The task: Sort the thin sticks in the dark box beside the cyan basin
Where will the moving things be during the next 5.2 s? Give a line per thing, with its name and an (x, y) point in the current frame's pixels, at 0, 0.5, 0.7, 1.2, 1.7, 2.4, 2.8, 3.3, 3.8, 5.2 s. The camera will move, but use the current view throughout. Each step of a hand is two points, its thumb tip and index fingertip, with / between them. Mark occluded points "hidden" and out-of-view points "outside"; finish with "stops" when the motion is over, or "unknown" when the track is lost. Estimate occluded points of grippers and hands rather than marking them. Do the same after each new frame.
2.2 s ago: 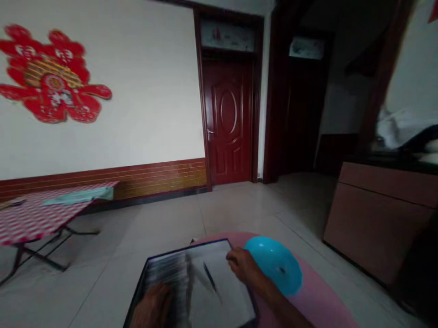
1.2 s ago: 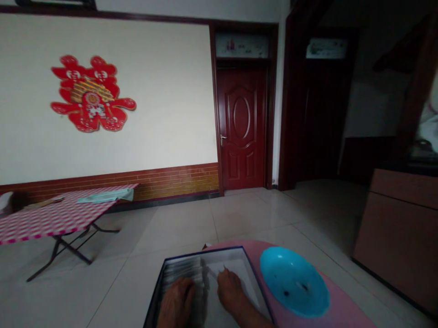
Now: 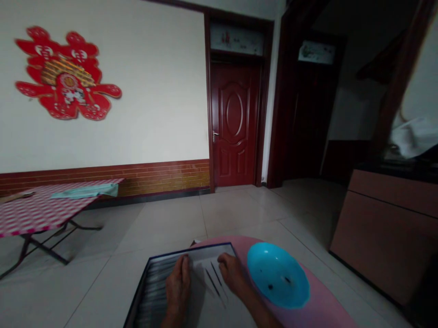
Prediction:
thin black pen refill: (218, 276) (214, 269) (214, 268) (214, 256) (219, 255) (207, 271) (210, 268) hidden hidden hidden
right hand: (221, 266)/(214, 265) (217, 276)/(212, 275) (216, 278)/(211, 273) (216, 254)/(212, 254) (223, 249)/(217, 253) (207, 263)/(206, 263) (221, 252)/(219, 256) (212, 261)/(208, 269) (282, 259)/(274, 259) (231, 254)/(226, 254)

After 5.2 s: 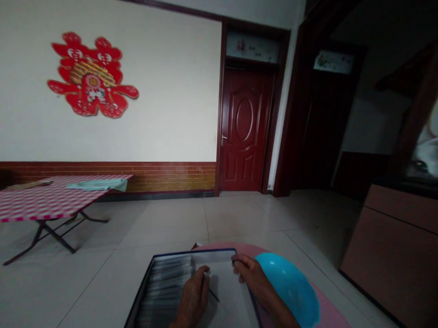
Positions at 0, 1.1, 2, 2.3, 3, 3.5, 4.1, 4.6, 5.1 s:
clear pen barrel: (204, 280) (211, 281) (215, 280) (217, 280) (216, 284) (210, 269) (210, 266) (197, 259) (212, 271)
left hand: (208, 276)/(211, 269) (210, 284)/(215, 283) (212, 285)/(216, 286) (212, 283)/(215, 288) (212, 287)/(214, 292) (203, 273)/(208, 269) (207, 274)/(210, 277) (201, 266)/(202, 264) (209, 279)/(214, 268)
right hand: (237, 262)/(232, 261) (219, 279)/(215, 278) unknown

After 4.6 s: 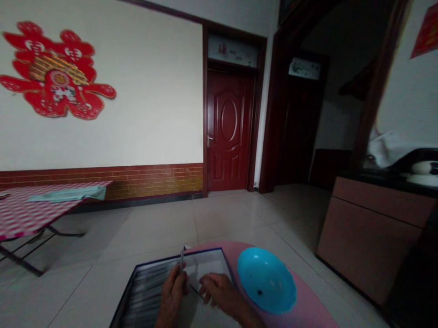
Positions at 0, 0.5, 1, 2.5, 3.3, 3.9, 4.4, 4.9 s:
clear pen barrel: (182, 262) (198, 272) (198, 276) (200, 283) (178, 274) hidden hidden hidden
small clear and black pen cap: hidden (275, 276) (226, 256) (206, 274) hidden hidden hidden hidden
left hand: (186, 269)/(187, 266) (195, 280)/(200, 268) (195, 283)/(201, 273) (196, 291)/(202, 290) (179, 291)/(187, 287) outside (154, 323)/(159, 324) (191, 261)/(191, 264)
right hand: (203, 279)/(198, 285) (277, 284)/(270, 283) (227, 258)/(223, 253) (209, 271)/(210, 268) (209, 267)/(210, 265) (211, 293)/(203, 294) (204, 293)/(200, 291) (199, 288)/(199, 297)

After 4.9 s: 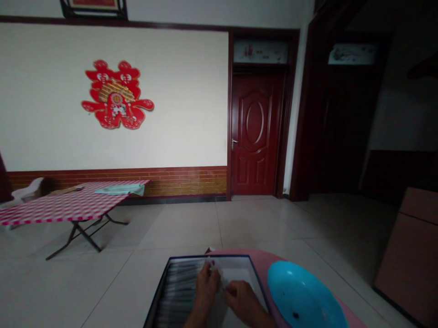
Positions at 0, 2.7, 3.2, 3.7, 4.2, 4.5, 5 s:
clear pen barrel: (211, 268) (229, 278) hidden hidden hidden hidden hidden
left hand: (219, 264)/(218, 266) (228, 285)/(229, 273) (223, 285)/(229, 270) (226, 288)/(232, 275) (226, 287)/(232, 272) (227, 286)/(230, 276) (226, 291)/(229, 287)
right hand: (226, 293)/(226, 302) (236, 267)/(233, 275) (242, 269)/(236, 266) (322, 301)/(316, 302) unknown

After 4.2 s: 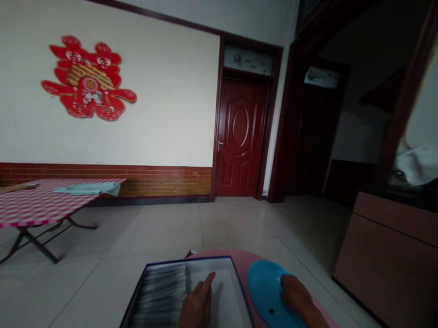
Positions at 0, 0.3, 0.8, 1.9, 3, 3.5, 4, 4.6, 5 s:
small black pen plug: (271, 311) hidden hidden hidden (273, 307) (256, 279) (217, 275) hidden hidden
left hand: (207, 290)/(213, 274) (208, 290)/(211, 278) (207, 294)/(210, 289) (207, 292)/(209, 290) (205, 292)/(212, 278) (208, 290)/(211, 276) (207, 289)/(211, 278) (207, 294)/(213, 279) (204, 292)/(210, 285)

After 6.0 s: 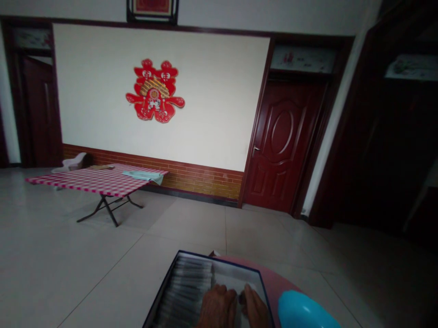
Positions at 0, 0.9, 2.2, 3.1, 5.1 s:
left hand: (231, 301)/(234, 302) (232, 302)/(235, 303) (232, 303)/(234, 306) (235, 304)/(237, 303) (233, 297)/(237, 289)
right hand: (239, 294)/(238, 296) (242, 290)/(238, 300) (239, 295)/(235, 305) (240, 303)/(236, 299) unknown

